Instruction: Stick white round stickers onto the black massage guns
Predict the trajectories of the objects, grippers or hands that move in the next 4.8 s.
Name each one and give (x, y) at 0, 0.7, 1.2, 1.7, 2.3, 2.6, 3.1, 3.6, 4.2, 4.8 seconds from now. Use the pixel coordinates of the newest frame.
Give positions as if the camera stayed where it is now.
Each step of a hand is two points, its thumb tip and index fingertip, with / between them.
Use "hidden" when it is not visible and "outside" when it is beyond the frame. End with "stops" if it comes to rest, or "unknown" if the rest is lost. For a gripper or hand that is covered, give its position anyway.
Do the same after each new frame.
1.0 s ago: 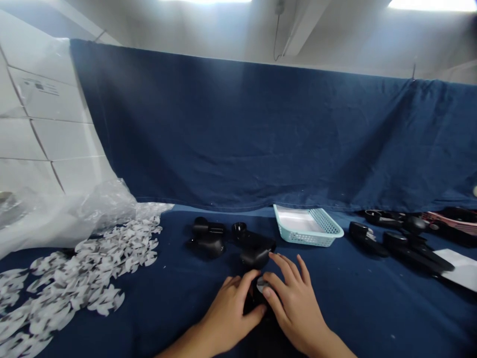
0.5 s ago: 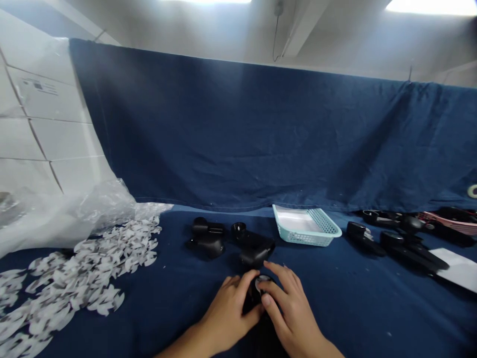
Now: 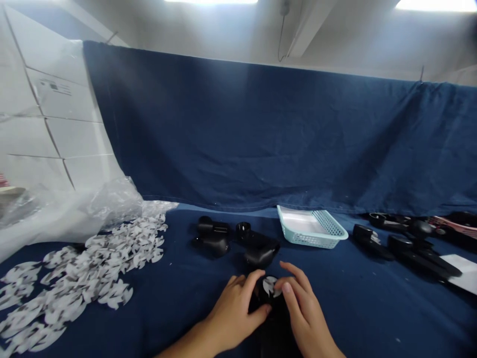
right hand: (284, 286)/(273, 291) (279, 293)/(272, 292) (274, 294)/(267, 281) (279, 295)/(269, 292) (284, 294)/(273, 292) (275, 300)/(264, 286) (286, 294)/(277, 290) (277, 292)/(268, 282) (277, 304)/(268, 290) (278, 290)/(273, 285)

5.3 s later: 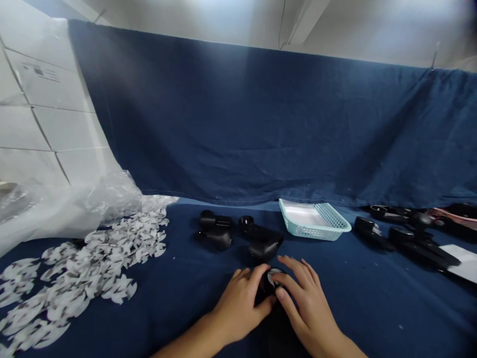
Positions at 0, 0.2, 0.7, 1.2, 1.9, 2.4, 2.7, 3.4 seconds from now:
black handheld massage gun: (277, 320) (278, 322) (278, 322) (281, 320) (278, 322) (278, 322) (280, 321) (288, 320)
right hand: (279, 291)/(270, 279) (277, 287)/(270, 277) (277, 287)/(269, 273) (287, 281)/(279, 282) (276, 287)/(269, 273) (280, 284)/(276, 273) (283, 288)/(279, 279) (291, 278)/(284, 269)

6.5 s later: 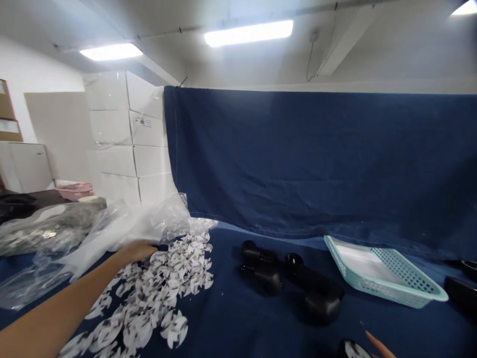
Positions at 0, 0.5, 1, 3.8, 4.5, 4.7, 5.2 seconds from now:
round black cap with metal face: (159, 248) (157, 248) (155, 249) (349, 335) outside stops

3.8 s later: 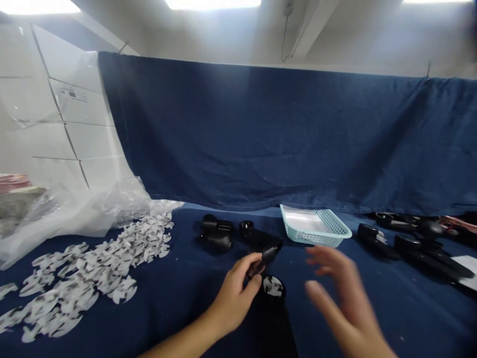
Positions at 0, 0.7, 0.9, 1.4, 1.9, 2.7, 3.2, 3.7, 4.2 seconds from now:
black handheld massage gun: (277, 320) (283, 300) (283, 302) (287, 301) (282, 300) (286, 297) (292, 293) (290, 292) (288, 299)
round black cap with metal face: (256, 268) (276, 286) (276, 286) (277, 286) (275, 284) (271, 277) (271, 283) (269, 285) (264, 290)
left hand: (260, 276)/(262, 256) (269, 302)/(281, 283) (271, 302)/(281, 285) (278, 319)/(281, 283) (273, 303)/(280, 276) (268, 295)/(270, 263) (273, 304)/(272, 267) (274, 294)/(274, 272) (268, 280)/(280, 287)
right hand: (296, 294)/(303, 255) (270, 308)/(273, 263) (270, 309)/(273, 263) (272, 307)/(276, 263) (273, 302)/(277, 263) (297, 313)/(281, 289) (299, 278)/(284, 276) (293, 296)/(286, 273) (290, 326)/(287, 276)

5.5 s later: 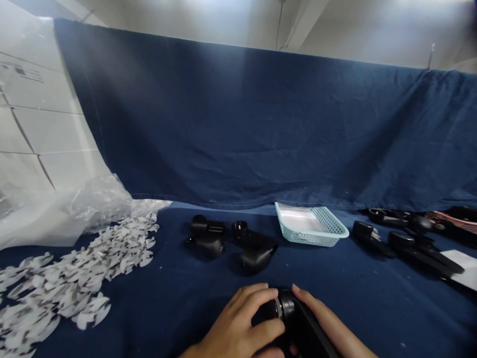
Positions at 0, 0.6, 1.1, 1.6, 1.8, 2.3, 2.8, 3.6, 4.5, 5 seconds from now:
round black cap with metal face: (276, 309) (265, 312) (265, 312) (265, 316) (267, 312) (272, 316) (270, 310) (267, 305) stops
left hand: outside/(284, 332) (271, 317)/(265, 281) (271, 330)/(265, 286) (273, 344)/(263, 283) (276, 332)/(265, 292) (278, 351)/(273, 302) (272, 336)/(271, 294) (272, 316)/(266, 293) (269, 318)/(267, 286) (265, 317)/(266, 285)
right hand: (306, 350)/(295, 292) (287, 289)/(287, 294) (286, 289)/(284, 294) (283, 291)/(284, 296) (289, 289)/(287, 295) (291, 289)/(285, 297) (292, 289)/(286, 297) (287, 290)/(286, 294) stops

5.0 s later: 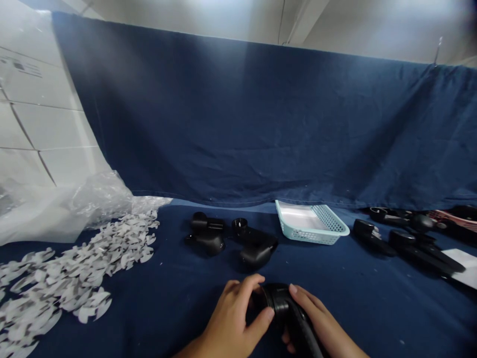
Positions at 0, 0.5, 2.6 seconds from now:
black handheld massage gun: (295, 316) (295, 316) (289, 326)
round black cap with metal face: (265, 300) (266, 302) (260, 311)
left hand: (264, 313)/(265, 282) (269, 321)/(267, 287) (278, 346)/(265, 298)
right hand: (289, 284)/(284, 290) (288, 285)/(284, 291) (288, 267)/(288, 242)

